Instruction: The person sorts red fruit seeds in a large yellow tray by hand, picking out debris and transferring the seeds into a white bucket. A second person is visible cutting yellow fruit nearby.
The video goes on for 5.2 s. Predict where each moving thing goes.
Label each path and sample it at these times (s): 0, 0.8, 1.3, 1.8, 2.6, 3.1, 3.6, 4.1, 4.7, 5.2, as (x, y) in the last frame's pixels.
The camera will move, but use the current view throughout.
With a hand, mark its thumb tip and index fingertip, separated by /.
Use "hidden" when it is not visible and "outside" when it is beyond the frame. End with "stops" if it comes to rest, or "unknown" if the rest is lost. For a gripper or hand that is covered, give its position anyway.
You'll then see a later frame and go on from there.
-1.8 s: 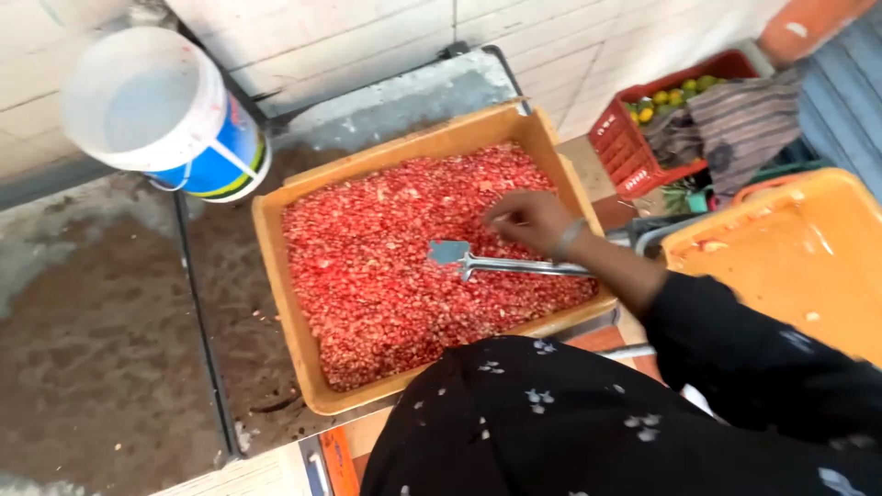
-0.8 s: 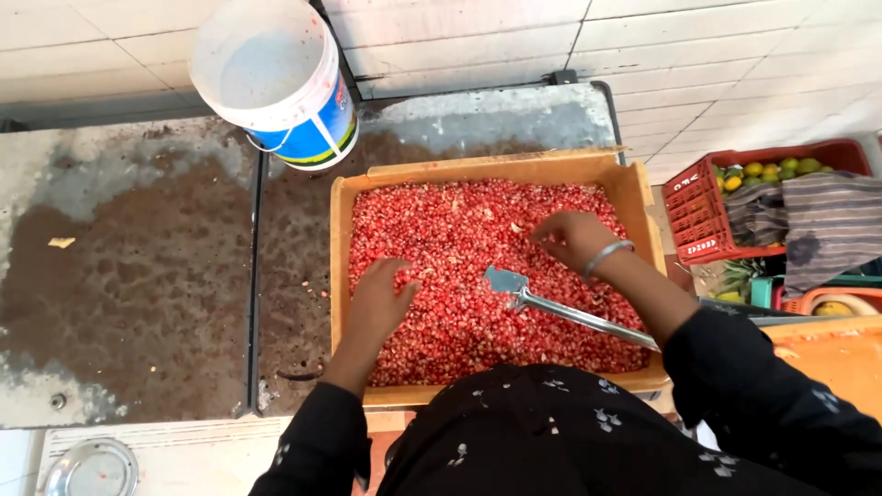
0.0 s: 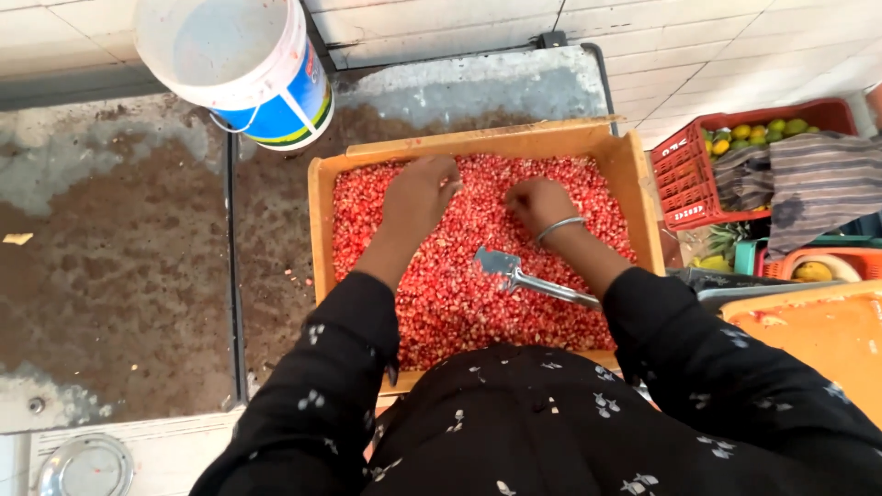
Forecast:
metal spatula: (549, 287) (549, 287) (549, 287) (549, 287) (582, 319) (857, 398) outside stops
red pomegranate seeds: (471, 259) (471, 259) (471, 259) (471, 259) (471, 259) (471, 259) (471, 259) (471, 259) (471, 259) (472, 287)
left hand: (454, 189)/(449, 185) (429, 266)/(429, 250) (436, 302)/(438, 286) (447, 325)/(436, 311) (426, 347)/(418, 327) (398, 366)/(393, 352) (405, 373)/(400, 353) (402, 365)/(392, 351) (382, 340)/(363, 323) (348, 290)/(368, 286)
right hand: (512, 208)/(509, 199) (562, 195)/(561, 189) (574, 206)/(569, 202) (554, 230)/(548, 230) (668, 326)/(681, 315) (824, 407)/(834, 401) (684, 313)/(687, 298) (623, 263)/(627, 257) (670, 310)/(666, 294) (582, 256)/(565, 265)

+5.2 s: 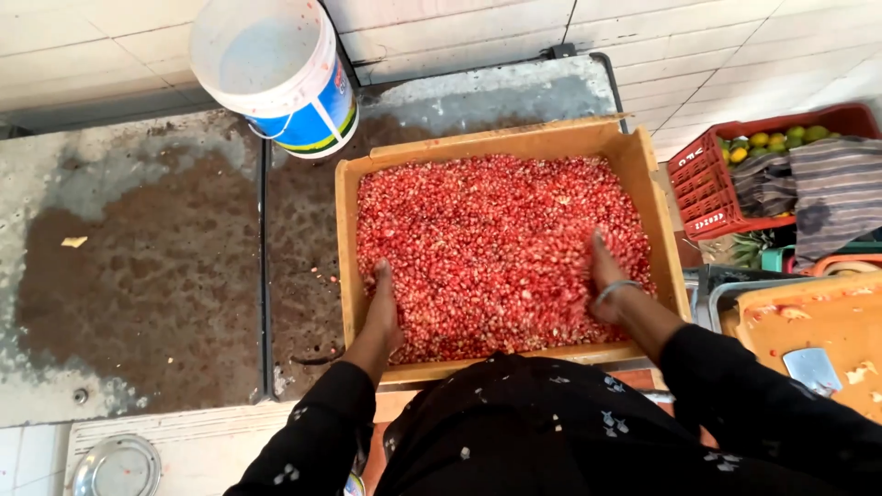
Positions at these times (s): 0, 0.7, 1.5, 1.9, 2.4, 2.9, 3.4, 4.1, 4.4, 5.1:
red pomegranate seeds: (496, 259) (511, 238) (503, 243) stops
left hand: (381, 262)/(397, 266) (469, 169)/(487, 177) (442, 244)/(446, 236) (429, 271)/(432, 263) (431, 289)/(425, 278) (442, 285)/(441, 273) (451, 269)/(447, 264) (573, 284)/(576, 276) (541, 285)/(548, 250) (443, 336)/(444, 327)
right hand: (600, 225)/(584, 243) (585, 152)/(553, 167) (579, 220)/(578, 213) (600, 217)/(604, 211) (599, 233)/(604, 230) (693, 240)/(700, 236) (872, 291)/(875, 279) (602, 308)/(608, 265) (680, 306)/(690, 302) (620, 326)/(624, 305)

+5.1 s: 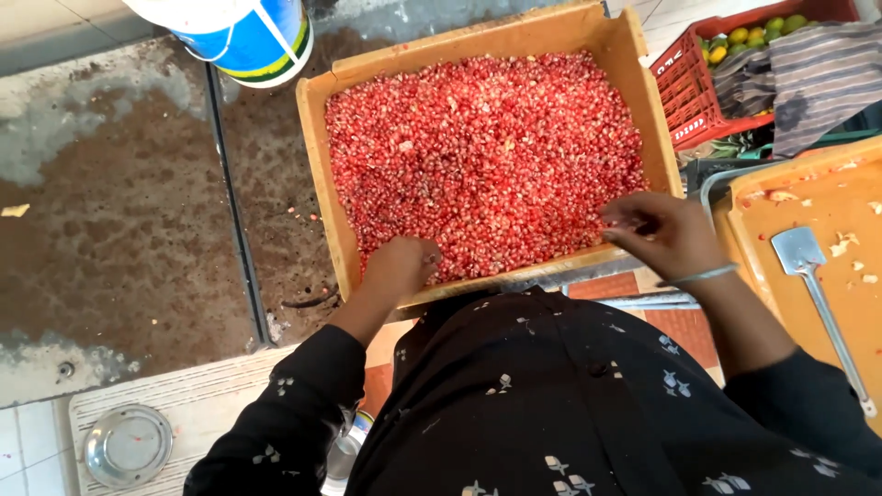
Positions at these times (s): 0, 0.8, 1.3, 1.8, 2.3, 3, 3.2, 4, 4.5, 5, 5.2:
left hand: (431, 266)/(431, 258) (579, 216)/(580, 196) (398, 153)/(394, 151) (364, 97)/(357, 95) (405, 116)/(411, 140) (446, 199)/(429, 188) (427, 216)/(413, 192) (379, 226)/(353, 195) (374, 225)/(347, 197) (372, 232)/(347, 206) (377, 236)/(351, 208)
right hand: (613, 230)/(615, 208) (683, 202)/(693, 192) (665, 154)/(667, 126) (509, 70)/(516, 55) (531, 83)/(530, 108) (576, 119)/(568, 111) (583, 111)/(582, 106) (595, 167)/(601, 159) (602, 140)/(605, 142) (572, 144)/(583, 143) (545, 133)/(538, 132)

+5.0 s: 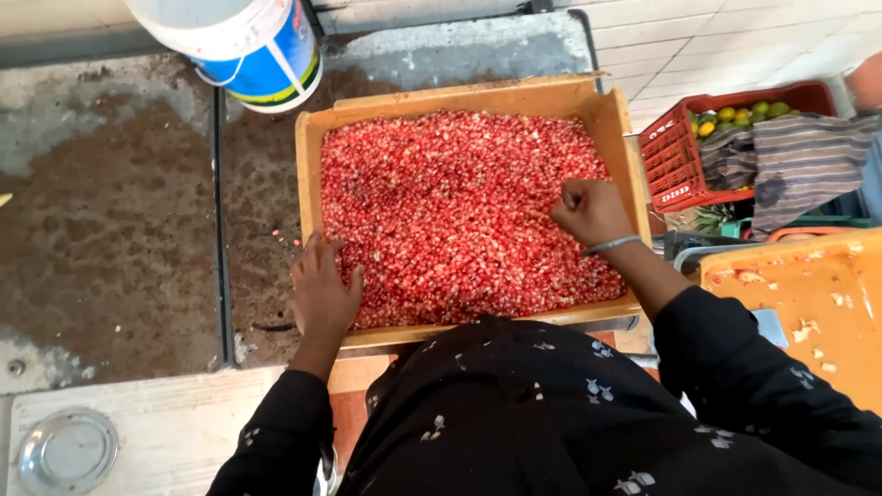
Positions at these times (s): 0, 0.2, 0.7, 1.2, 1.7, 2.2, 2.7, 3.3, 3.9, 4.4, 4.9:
left hand: (358, 270)/(337, 242) (363, 274)/(342, 245) (505, 228)/(495, 201) (448, 291)/(446, 268) (384, 290)/(383, 280) (380, 282)/(376, 271) (367, 278)/(363, 270) (396, 247)/(393, 239) (506, 274)/(507, 251) (380, 270)/(354, 236) (371, 274)/(341, 246)
right hand: (557, 209)/(567, 209) (534, 197)/(527, 195) (503, 219)/(502, 207) (497, 221)/(493, 208) (505, 211)/(506, 206) (503, 202)/(500, 196) (501, 214)/(500, 207) (605, 210)/(606, 218) (684, 240)/(688, 255) (622, 183)/(622, 174) (498, 153)/(495, 140)

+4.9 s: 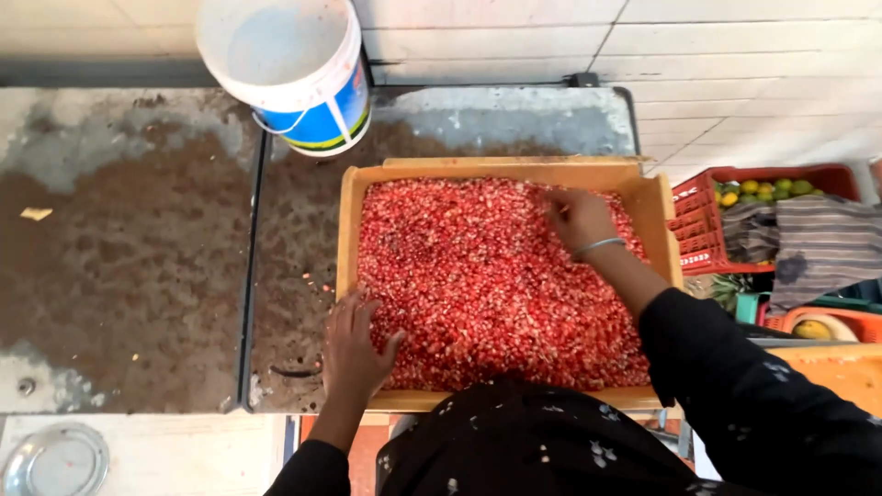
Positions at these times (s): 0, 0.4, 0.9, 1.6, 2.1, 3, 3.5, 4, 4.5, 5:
right hand: (536, 214)/(534, 200) (554, 217)/(554, 209) (692, 275)/(704, 258) (507, 299)/(491, 262) (598, 252)/(593, 241) (606, 227)/(603, 226) (545, 201)/(545, 193) (538, 183)/(545, 197) (515, 206)/(515, 203) (529, 284)/(522, 276)

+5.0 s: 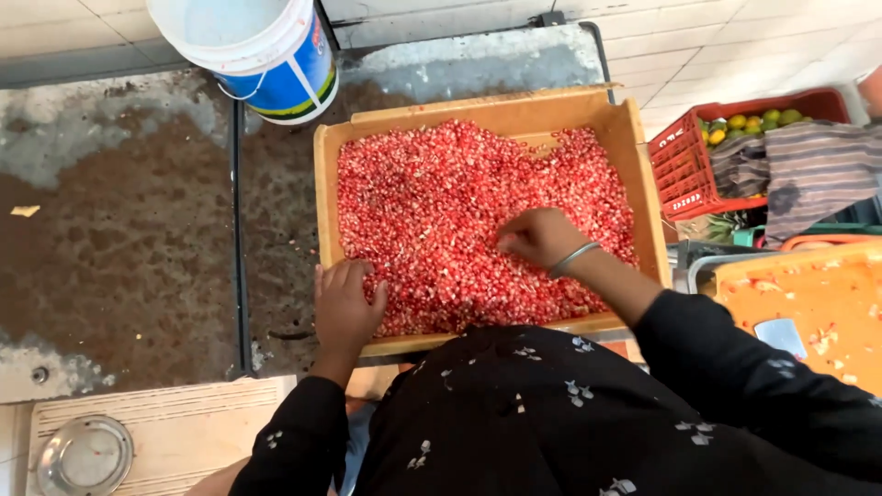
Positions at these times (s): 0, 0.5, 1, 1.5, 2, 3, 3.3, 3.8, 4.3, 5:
red pomegranate seeds: (475, 230) (475, 230) (475, 230) (475, 230) (475, 230) (475, 230) (475, 230) (475, 230) (475, 230) (458, 254)
right hand: (511, 238)/(504, 232) (596, 167)/(588, 179) (802, 177)/(802, 178) (718, 196)/(727, 183) (412, 191)/(411, 177) (696, 206)/(699, 192) (741, 250)/(752, 230) (647, 208)/(657, 201) (781, 256)/(819, 234) (353, 186)/(354, 159)

